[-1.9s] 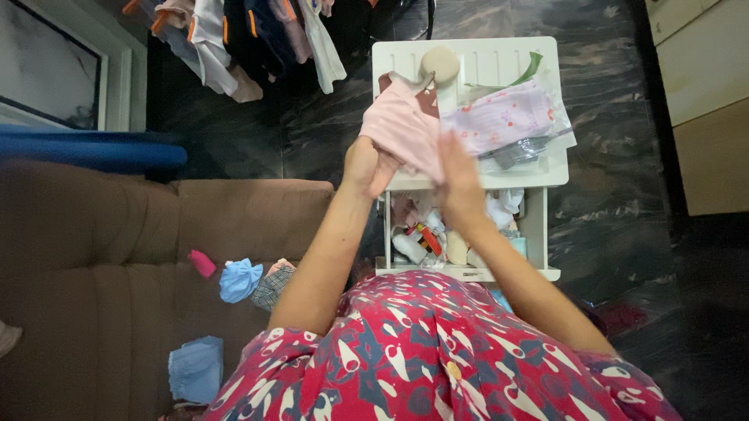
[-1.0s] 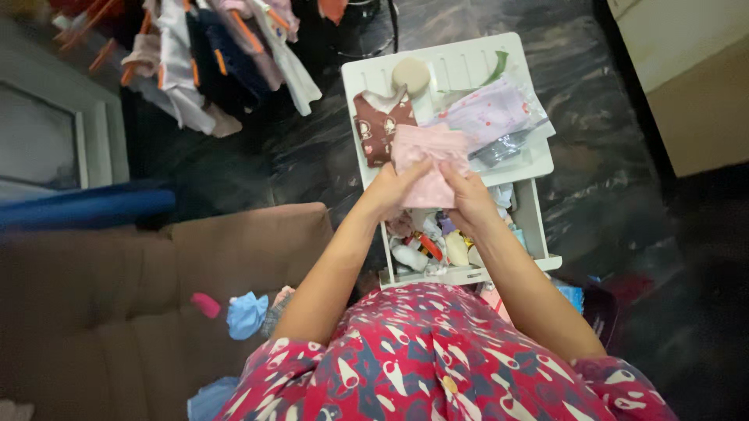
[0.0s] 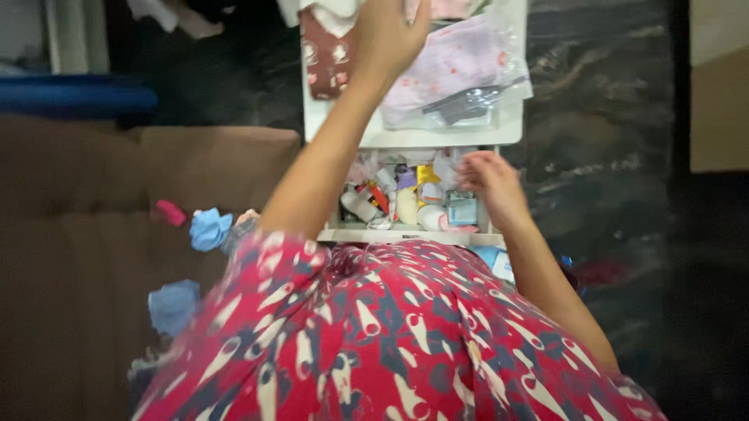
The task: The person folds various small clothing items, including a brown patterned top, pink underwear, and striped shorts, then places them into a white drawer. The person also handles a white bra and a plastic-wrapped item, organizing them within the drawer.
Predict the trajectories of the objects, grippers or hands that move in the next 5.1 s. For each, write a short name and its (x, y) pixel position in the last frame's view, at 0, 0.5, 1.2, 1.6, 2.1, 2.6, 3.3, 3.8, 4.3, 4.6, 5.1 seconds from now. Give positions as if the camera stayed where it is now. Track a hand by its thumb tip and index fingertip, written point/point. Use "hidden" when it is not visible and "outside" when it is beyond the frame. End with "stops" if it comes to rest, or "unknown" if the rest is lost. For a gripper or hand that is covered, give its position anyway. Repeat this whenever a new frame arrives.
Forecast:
pink underwear with green tag: (360, 171) (346, 183) (342, 217) (361, 245) (321, 237) (307, 226) (253, 333) (40, 326) (194, 241) (225, 218) (326, 85)
left hand: outside (303, 186)/(306, 181) (324, 204)/(328, 192) (359, 215)/(368, 201) (339, 170)/(341, 161) (237, 129)/(241, 128) (317, 213)/(296, 175) (208, 243)/(204, 220) (91, 171)/(86, 136) (112, 157)/(116, 131) (177, 45)/(171, 42)
right hand: (477, 159)/(468, 159) (353, 200)/(355, 183) (371, 209)/(369, 210) (425, 196)/(420, 195) (406, 224)/(415, 217) (447, 211)/(448, 217) (350, 238)/(330, 179) (323, 225)/(321, 175) (358, 221)/(369, 208) (427, 198)/(434, 192) (520, 88)/(529, 81)

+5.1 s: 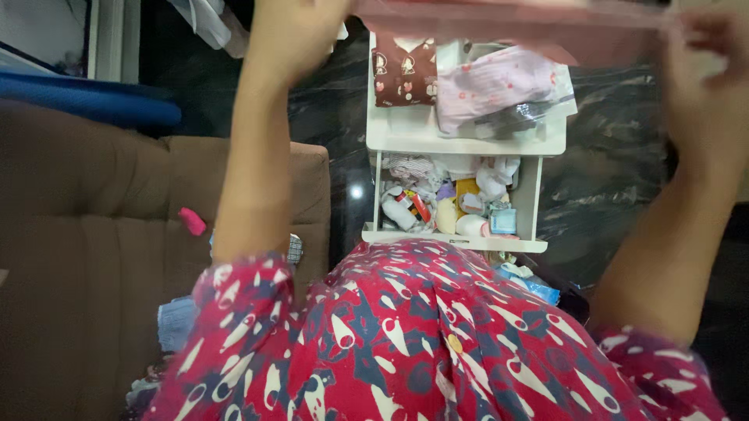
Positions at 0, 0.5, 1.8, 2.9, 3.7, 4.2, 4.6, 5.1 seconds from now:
pink underwear with green tag: (515, 26) (437, 94) (441, 53) (451, 22) (474, 47) outside outside (488, 78)
pink striped underwear: (410, 170) (410, 170) (410, 170) (410, 170) (410, 170) (410, 170) (410, 170) (403, 194)
left hand: (339, 10)/(329, 9) (360, 140)/(357, 137) (402, 78)/(406, 28) (414, 56)/(437, 37) (455, 69)/(464, 73) outside unknown
right hand: (657, 43)/(663, 37) (524, 149)/(527, 142) (452, 94)/(448, 55) (511, 66)/(455, 43) (480, 89)/(478, 66) (553, 129)/(544, 123) (525, 172)/(517, 170) (416, 190)/(419, 190)

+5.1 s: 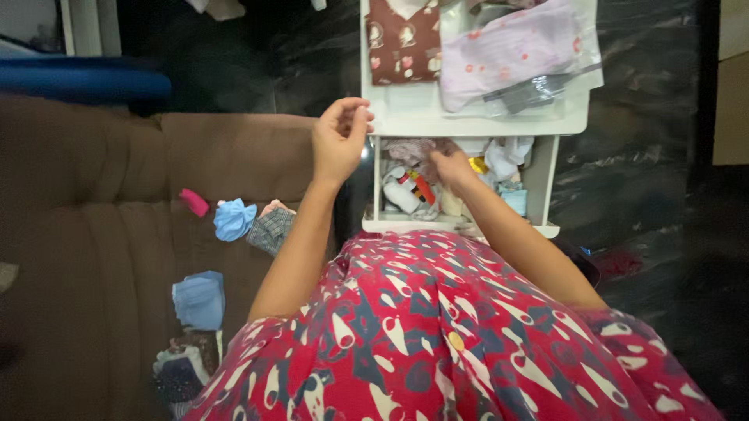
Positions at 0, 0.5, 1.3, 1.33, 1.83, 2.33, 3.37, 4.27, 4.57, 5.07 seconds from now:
pink striped underwear: (412, 153) (464, 196) (558, 193) (556, 195) (583, 185) (576, 141) outside (465, 19) outside (459, 3)
left hand: (365, 108)/(368, 103) (450, 168)/(451, 125) (510, 91)/(513, 79) (519, 95)/(522, 81) (509, 166)/(528, 90) (417, 82)/(420, 66) outside outside (416, 67)/outside (415, 41)/outside
right hand: (427, 149)/(429, 149) (494, 152)/(494, 165) (630, 140)/(632, 146) (629, 139)/(632, 141) (652, 82)/(651, 71) (738, 73)/(734, 74) outside outside (482, 56)/outside (470, 62)/(471, 5)

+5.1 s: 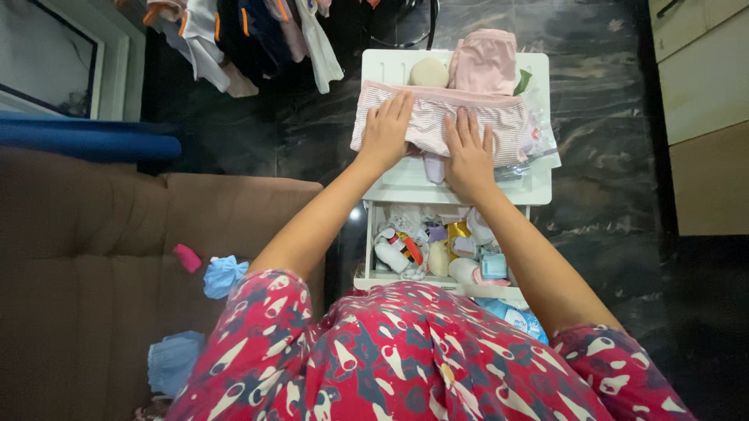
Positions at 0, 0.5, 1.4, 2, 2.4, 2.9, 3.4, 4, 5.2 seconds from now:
pink striped underwear: (438, 122) (462, 88) (481, 137) (462, 161) (468, 149) (498, 16) (484, 92) hidden hidden
white patterned garment: (405, 222) (405, 222) (405, 222) (405, 222) (405, 222) (405, 222) (405, 222) (407, 232) (469, 298)
left hand: (403, 138)/(408, 96) (450, 90)/(443, 44) (431, 165)/(434, 119) (445, 140)/(452, 137) (457, 137)/(452, 114) (479, 32)/(462, 8) (443, 88)/(437, 79) (384, 229)/(388, 224) (448, 294)/(448, 274)
right hand: (449, 155)/(448, 115) (457, 144)/(481, 99) (493, 141)/(478, 127) (478, 153)/(463, 141) (468, 152)/(459, 143) (530, 174)/(523, 171) (513, 218)/(507, 216) (421, 245)/(419, 238) (470, 254)/(474, 242)

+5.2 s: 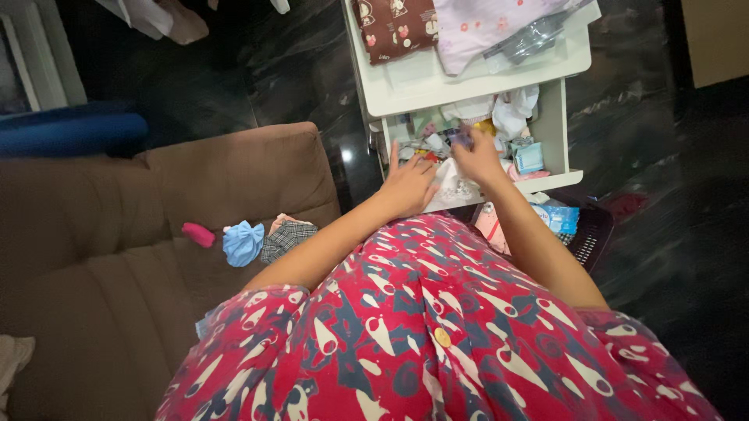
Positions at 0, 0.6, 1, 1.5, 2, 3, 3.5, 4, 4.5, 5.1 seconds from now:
white underwear with pink waistband: (468, 110) (460, 111) (424, 135) (408, 120) (338, 191) outside (363, 59) (359, 35) outside outside
white patterned garment: (452, 185) (439, 186) (390, 182) stops
left hand: (435, 191)/(433, 171) (432, 163)/(431, 151) (418, 142)/(422, 147) (406, 120)/(378, 93) (380, 89)/(384, 73) outside (309, 133)/(308, 126) (299, 103)/(298, 96) outside (354, 45)/outside
right hand: (456, 146)/(459, 132) (449, 144)/(454, 126) (429, 176)/(426, 174) (449, 115)/(446, 87) (420, 166)/(413, 151) outside (487, 111)/(486, 93) (499, 72)/(501, 59) outside (414, 44)/outside

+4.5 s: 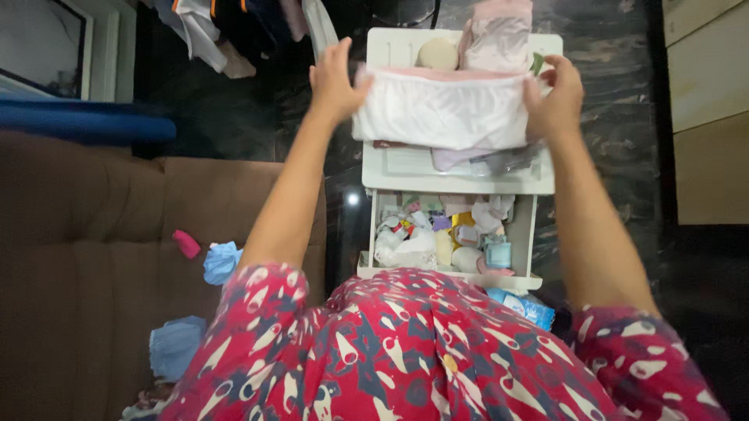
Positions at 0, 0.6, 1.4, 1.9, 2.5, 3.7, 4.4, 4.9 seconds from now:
white underwear with pink waistband: (442, 108) (447, 98) (447, 99) (471, 121) (466, 154) (476, 164) (474, 168) (467, 166)
left hand: (371, 78)/(347, 35) (402, 126)/(406, 78) (432, 76)/(446, 49) (440, 131)/(456, 119) (462, 120)/(470, 115) (467, 132)/(474, 120) (488, 137)/(481, 125) (487, 134)/(483, 125)
right hand: (527, 80)/(547, 57) (453, 136)/(452, 99) (468, 141)/(451, 116) (494, 132)/(494, 111) (484, 147)/(485, 125) (514, 144)/(510, 120) (514, 148)/(483, 142) (491, 156)/(472, 153)

